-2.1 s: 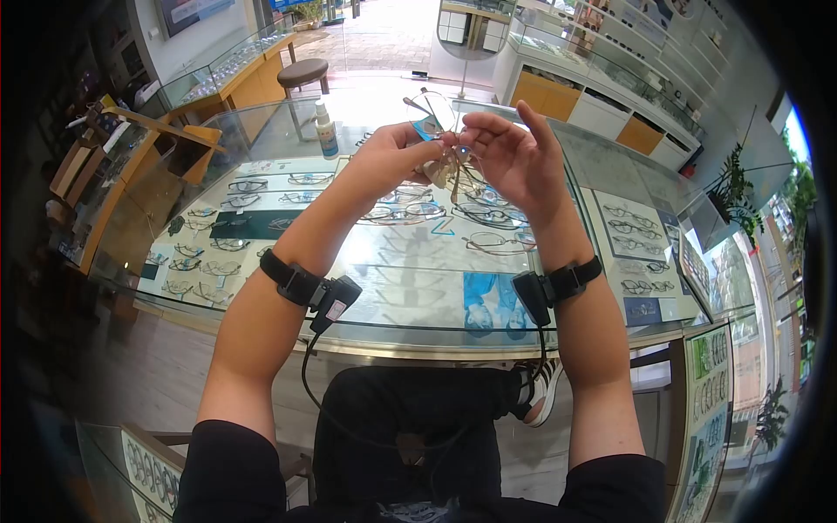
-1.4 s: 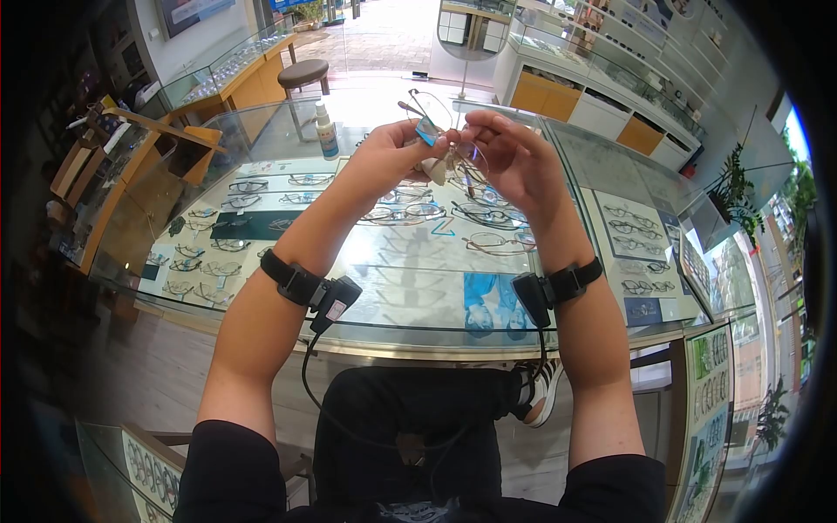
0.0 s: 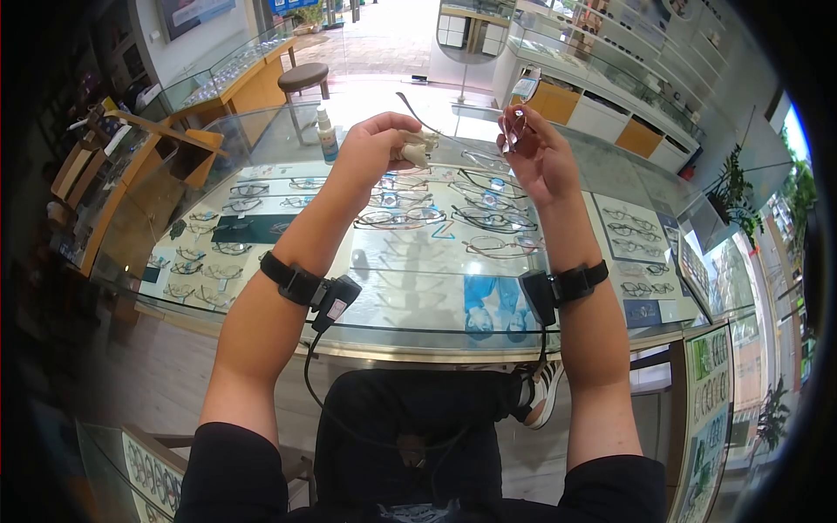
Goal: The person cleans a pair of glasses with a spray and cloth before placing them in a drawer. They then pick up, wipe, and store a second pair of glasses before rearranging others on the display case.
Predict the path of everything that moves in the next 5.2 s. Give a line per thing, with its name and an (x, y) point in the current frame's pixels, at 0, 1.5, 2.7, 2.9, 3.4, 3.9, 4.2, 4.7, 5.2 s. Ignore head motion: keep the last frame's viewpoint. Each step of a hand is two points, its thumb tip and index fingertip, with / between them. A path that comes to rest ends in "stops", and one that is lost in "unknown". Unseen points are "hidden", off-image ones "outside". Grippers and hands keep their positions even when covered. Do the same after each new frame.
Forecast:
thin metal-frame glasses: (510, 133) (540, 121) (530, 120) (526, 121) (451, 112) (443, 124) (437, 132) (421, 139) (454, 119)
beige cleaning cloth: (417, 150) (408, 121) (325, 132) (340, 126) (375, 138) (403, 165) (397, 179) (397, 177) (404, 189)
small white spray bottle: (327, 136) (327, 136) (326, 124) (322, 124) (350, 126) (377, 143) (376, 139) (392, 139) (405, 155)
left hand: (409, 137)/(425, 131) (375, 106)/(407, 99) (351, 136)/(331, 123) (346, 131)/(339, 121) (361, 113)/(366, 123) (361, 86)/(383, 152) (359, 86)/(368, 159) (396, 100)/(392, 161) (419, 117)/(398, 175)
right hand: (530, 111)/(516, 107) (550, 118)/(540, 126) (555, 116)/(539, 111) (553, 116)/(538, 113) (454, 112)/(444, 112) (441, 130)/(432, 130) (436, 137)/(427, 140) (427, 143)/(416, 148) (457, 122)/(442, 124)

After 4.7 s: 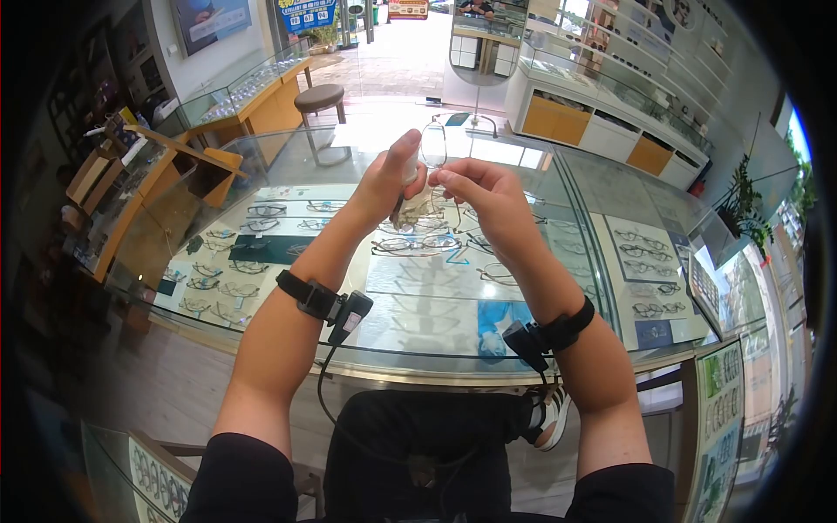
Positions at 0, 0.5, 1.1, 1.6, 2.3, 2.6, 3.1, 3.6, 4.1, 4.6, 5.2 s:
thin metal-frame glasses: (437, 170) (468, 150) (468, 147) (475, 147) (472, 149) (472, 149) (476, 148) (475, 152) (477, 157) (467, 166) (465, 172)
beige cleaning cloth: (413, 207) (421, 218) (426, 224) (367, 141) (346, 154) (345, 153) (304, 105) (445, 128) (471, 141) (466, 148) (462, 154)
small white spray bottle: (409, 173) (422, 188) (435, 192) (347, 137) (345, 150) (343, 150) (348, 162) stops
left hand: (412, 131)/(409, 191) (435, 149)/(415, 204) (448, 166)/(431, 211) (363, 125)/(363, 134) (363, 155)/(356, 150) (366, 157)/(357, 153) (305, 122)/(304, 119) (425, 147)/(451, 115) (452, 176)/(472, 144) (444, 158)/(468, 146) (423, 141)/(466, 141)
right hand: (443, 175)/(431, 179) (471, 153)/(456, 155) (474, 151)/(459, 150) (479, 150)/(465, 150) (474, 154)/(462, 155) (473, 154)/(461, 154) (479, 152)/(466, 154) (472, 154)/(460, 158) (472, 159)/(466, 167) (463, 170)/(463, 176) (461, 179)/(465, 186)

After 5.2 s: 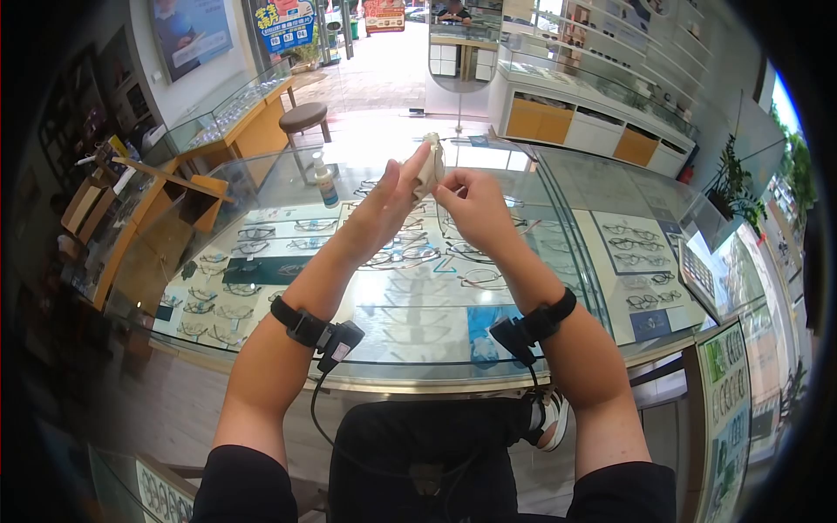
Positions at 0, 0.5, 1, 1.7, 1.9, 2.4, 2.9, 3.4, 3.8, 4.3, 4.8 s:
beige cleaning cloth: (429, 165) (430, 166) (429, 169) (417, 166) (408, 175) (407, 180) (414, 183) stops
left hand: (387, 157)/(435, 151) (378, 153)/(434, 150) (379, 153)/(429, 151) (397, 156)/(414, 148) (390, 165)/(411, 152) (386, 177)/(413, 161) (395, 182)/(425, 164) (398, 168)/(415, 154) (393, 168)/(416, 154) (398, 171)/(422, 159) (401, 177)/(422, 156)

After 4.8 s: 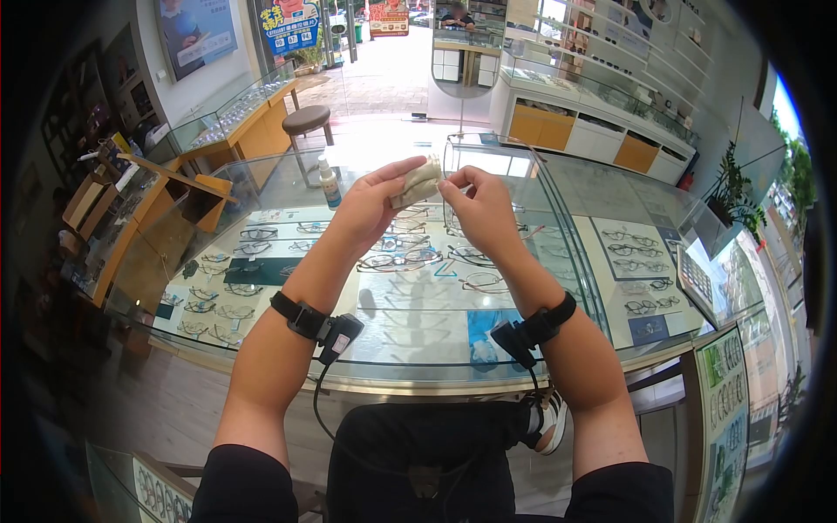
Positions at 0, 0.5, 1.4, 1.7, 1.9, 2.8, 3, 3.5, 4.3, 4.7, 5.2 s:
thin metal-frame glasses: (445, 179) (444, 179) (444, 179) (444, 179) (443, 179) (440, 181) (440, 181) (444, 181) (445, 172) (455, 162) (459, 162)
beige cleaning cloth: (418, 182) (411, 175) (406, 174) (406, 178) (407, 182) (419, 177) (427, 177) (435, 163) (430, 186) (439, 198) (443, 192)
left hand: (405, 181)/(426, 161) (402, 188)/(414, 150) (389, 180)/(406, 155) (390, 185)/(406, 161) (392, 190)/(409, 165) (391, 177)/(425, 157) (400, 181)/(436, 156) (419, 189)/(440, 155) (415, 180)/(438, 161) (424, 187)/(457, 169) (421, 186)/(453, 171)

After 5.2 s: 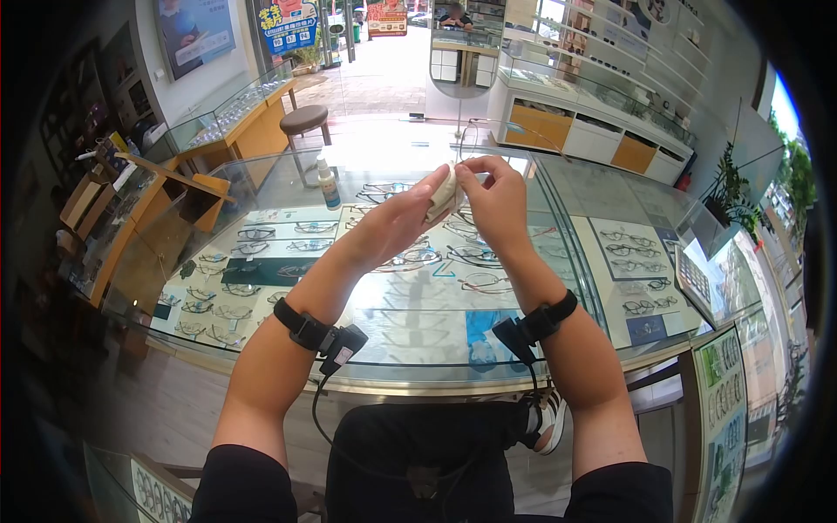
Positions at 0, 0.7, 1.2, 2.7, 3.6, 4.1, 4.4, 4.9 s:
thin metal-frame glasses: (459, 162) (463, 160) (458, 161) (433, 171) (461, 157) (456, 159) stops
beige cleaning cloth: (443, 192) (448, 201) (440, 192) (433, 207) (449, 212) (444, 209) (442, 203) (440, 200)
left hand: (422, 186)/(453, 171) (428, 186)/(459, 179) (404, 161)/(455, 167) (398, 156)/(461, 172) (413, 167)/(466, 184) (407, 161)/(465, 181) (402, 156)/(465, 177) (398, 154)/(461, 173)
right hand: (461, 169)/(463, 171) (463, 165)/(466, 165) (459, 169)/(460, 171) (433, 183)/(433, 182) (460, 164)/(464, 164) (457, 170)/(458, 170) stops

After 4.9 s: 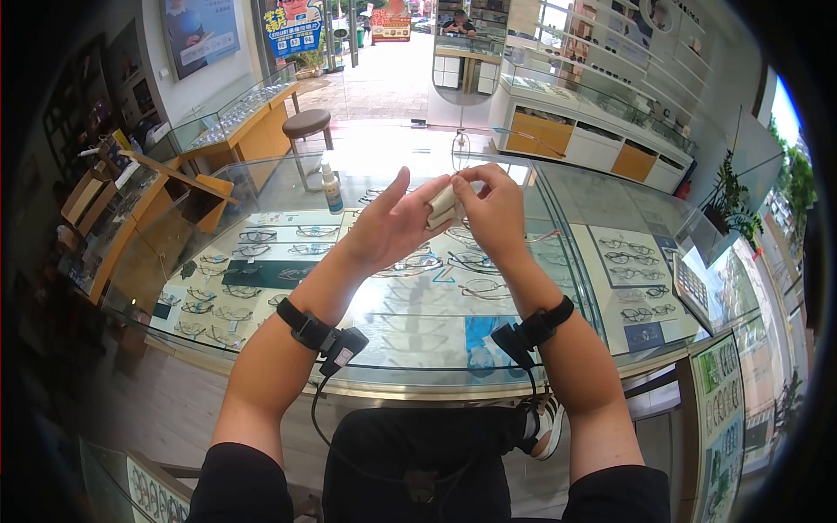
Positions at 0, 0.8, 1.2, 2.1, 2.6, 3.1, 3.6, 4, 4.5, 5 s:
thin metal-frame glasses: (458, 171) (472, 163) (457, 168) (462, 164) (434, 196) (422, 230) (417, 221) (417, 205) (424, 190) (464, 156)
beige cleaning cloth: (442, 207) (452, 212) (445, 213) (411, 181) (393, 167) (391, 167) (397, 164) (395, 165) (397, 166) (379, 183)
left hand: (403, 160)/(463, 180) (415, 174)/(466, 192) (413, 169)/(464, 184) (400, 176)/(415, 159) (380, 155)/(398, 146) (389, 154)/(396, 144) (397, 167)/(402, 150) (404, 170)/(402, 152) (410, 176)/(406, 154) (403, 199)/(386, 169)
right hand: (459, 180)/(461, 183) (472, 172)/(474, 173) (458, 181)/(460, 181) (459, 172)/(458, 173) (443, 199)/(436, 207) (439, 229)/(437, 243) (438, 224)/(431, 239) (435, 213)/(427, 227) (436, 201)/(424, 207) (475, 158)/(456, 158)

